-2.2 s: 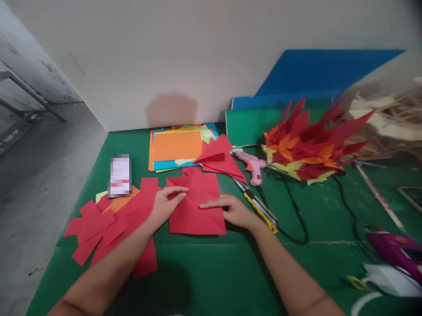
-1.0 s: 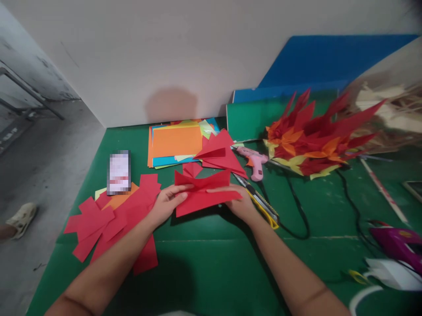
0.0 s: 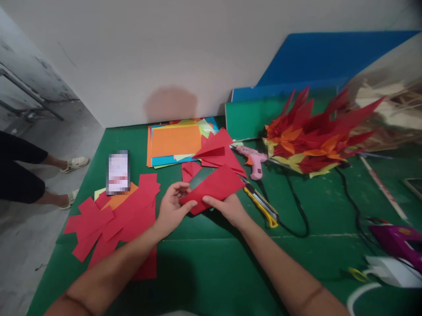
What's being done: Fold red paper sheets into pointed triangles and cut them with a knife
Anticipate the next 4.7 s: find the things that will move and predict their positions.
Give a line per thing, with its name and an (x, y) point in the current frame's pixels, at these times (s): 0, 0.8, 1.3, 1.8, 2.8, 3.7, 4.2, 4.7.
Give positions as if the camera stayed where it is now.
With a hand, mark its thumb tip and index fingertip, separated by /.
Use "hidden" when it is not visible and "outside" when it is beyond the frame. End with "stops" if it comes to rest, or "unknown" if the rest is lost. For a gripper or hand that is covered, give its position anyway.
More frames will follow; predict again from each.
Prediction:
red paper sheet: (211, 190) (209, 193) (206, 196) (208, 202) (207, 207) (202, 195) (203, 204) (203, 204)
left hand: (197, 201)/(187, 186) (200, 201)/(194, 203) (195, 197)/(189, 193) (197, 202)/(201, 198) (199, 203)/(202, 196) (194, 199)/(193, 184) (194, 203)/(200, 192) (193, 203)/(197, 190)
right hand: (203, 197)/(202, 187) (209, 191)/(208, 187) (206, 192)/(204, 189) (209, 188)/(208, 184) (208, 188)/(207, 184) (202, 193)/(212, 168) (210, 188)/(210, 190) (206, 192)/(206, 195)

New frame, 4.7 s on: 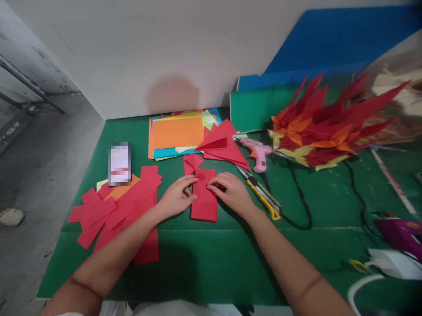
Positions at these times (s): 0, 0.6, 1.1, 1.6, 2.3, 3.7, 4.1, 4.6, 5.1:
red paper sheet: (204, 196) (204, 196) (205, 197) (204, 196) (204, 192) (201, 184) (203, 186) (198, 199) (198, 200)
left hand: (195, 195)/(199, 182) (194, 196)/(199, 182) (194, 196)/(200, 183) (194, 196)/(199, 182) (194, 194)/(198, 180) (195, 188)/(191, 187) (196, 191)/(191, 176) (197, 187)/(195, 189) (197, 189)/(197, 187)
right hand: (208, 185)/(208, 188) (204, 196)/(204, 195) (211, 177)/(221, 181) (212, 182)/(224, 186) (210, 221)/(214, 198) (208, 189)/(209, 192) (209, 186)/(215, 180) (204, 194)/(201, 186) (206, 189)/(209, 195)

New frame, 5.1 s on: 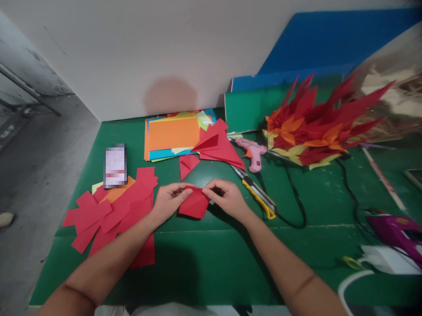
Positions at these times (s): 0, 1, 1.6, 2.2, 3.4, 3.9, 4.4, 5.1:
red paper sheet: (194, 201) (193, 198) (194, 197) (194, 195) (184, 192) (185, 194) (198, 186) (209, 209)
left hand: (193, 190)/(193, 188) (185, 183)/(186, 183) (187, 184)/(188, 185) (184, 182)/(186, 185) (179, 174)/(175, 181) (173, 174)/(184, 174) (192, 193)/(185, 172) (193, 201)/(191, 176)
right hand: (202, 189)/(205, 195) (207, 185)/(210, 191) (204, 187)/(210, 193) (203, 186)/(210, 194) (198, 201)/(197, 183) (197, 203)/(192, 188) (213, 177)/(214, 189) (208, 188)/(218, 199)

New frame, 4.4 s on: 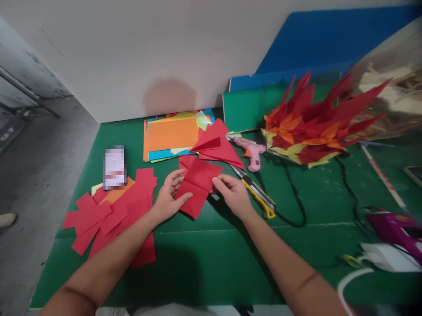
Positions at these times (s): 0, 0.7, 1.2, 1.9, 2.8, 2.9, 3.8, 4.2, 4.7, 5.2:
red paper sheet: (197, 186) (209, 209) (205, 206) (202, 206) (203, 212) stops
left hand: (192, 193)/(184, 173) (193, 201)/(190, 177) (172, 188)/(182, 197) (186, 211)/(202, 202) (201, 217)/(196, 192) (201, 217)/(198, 190) (202, 217)/(200, 190) (202, 217)/(199, 191) (202, 217)/(198, 199) (201, 217)/(197, 200)
right hand: (212, 177)/(214, 189) (207, 188)/(217, 199) (215, 179)/(218, 186) (214, 187)/(213, 179) (207, 198)/(202, 201) (208, 198)/(202, 201) (209, 202)/(198, 203) stops

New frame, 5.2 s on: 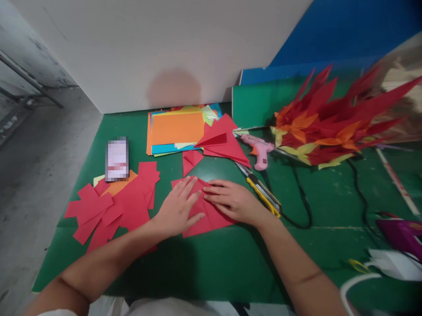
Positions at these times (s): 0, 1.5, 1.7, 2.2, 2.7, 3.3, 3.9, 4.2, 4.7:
left hand: (203, 214)/(199, 196) (204, 216)/(200, 198) (204, 217)/(200, 199) (204, 216)/(199, 202) (204, 215)/(200, 200) (203, 215)/(201, 199) (193, 195)/(186, 180) (197, 201)/(194, 178) (199, 203)/(197, 185)
right hand: (213, 201)/(202, 199) (213, 201)/(201, 200) (213, 200)/(201, 200) (209, 189)/(198, 181) (211, 186)/(198, 179) (231, 189)/(225, 198) (218, 196)/(206, 191) (219, 196)/(209, 195) (218, 197)/(207, 198)

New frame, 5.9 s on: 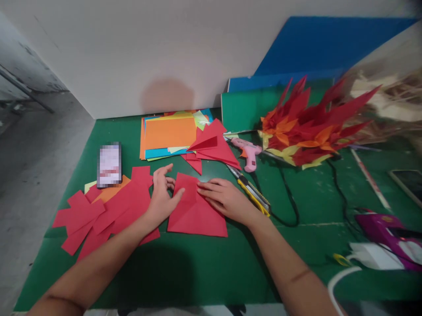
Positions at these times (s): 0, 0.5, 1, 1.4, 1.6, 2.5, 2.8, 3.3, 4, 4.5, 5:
left hand: (181, 187)/(173, 167) (180, 192)/(193, 185) (184, 193)/(197, 184) (185, 193)/(197, 185) (189, 195)/(199, 191) (193, 201)/(199, 200) (192, 201)/(199, 200) (192, 202)/(200, 200) (182, 185)/(185, 175) (180, 185)/(178, 173) (183, 196)/(193, 196)
right hand: (207, 197)/(196, 193) (207, 197)/(198, 195) (207, 197)/(197, 195) (206, 197)/(198, 197) (206, 197)/(198, 196) (207, 196)/(200, 191) (206, 197)/(199, 193) (214, 201)/(216, 205) (201, 201)/(195, 198) stops

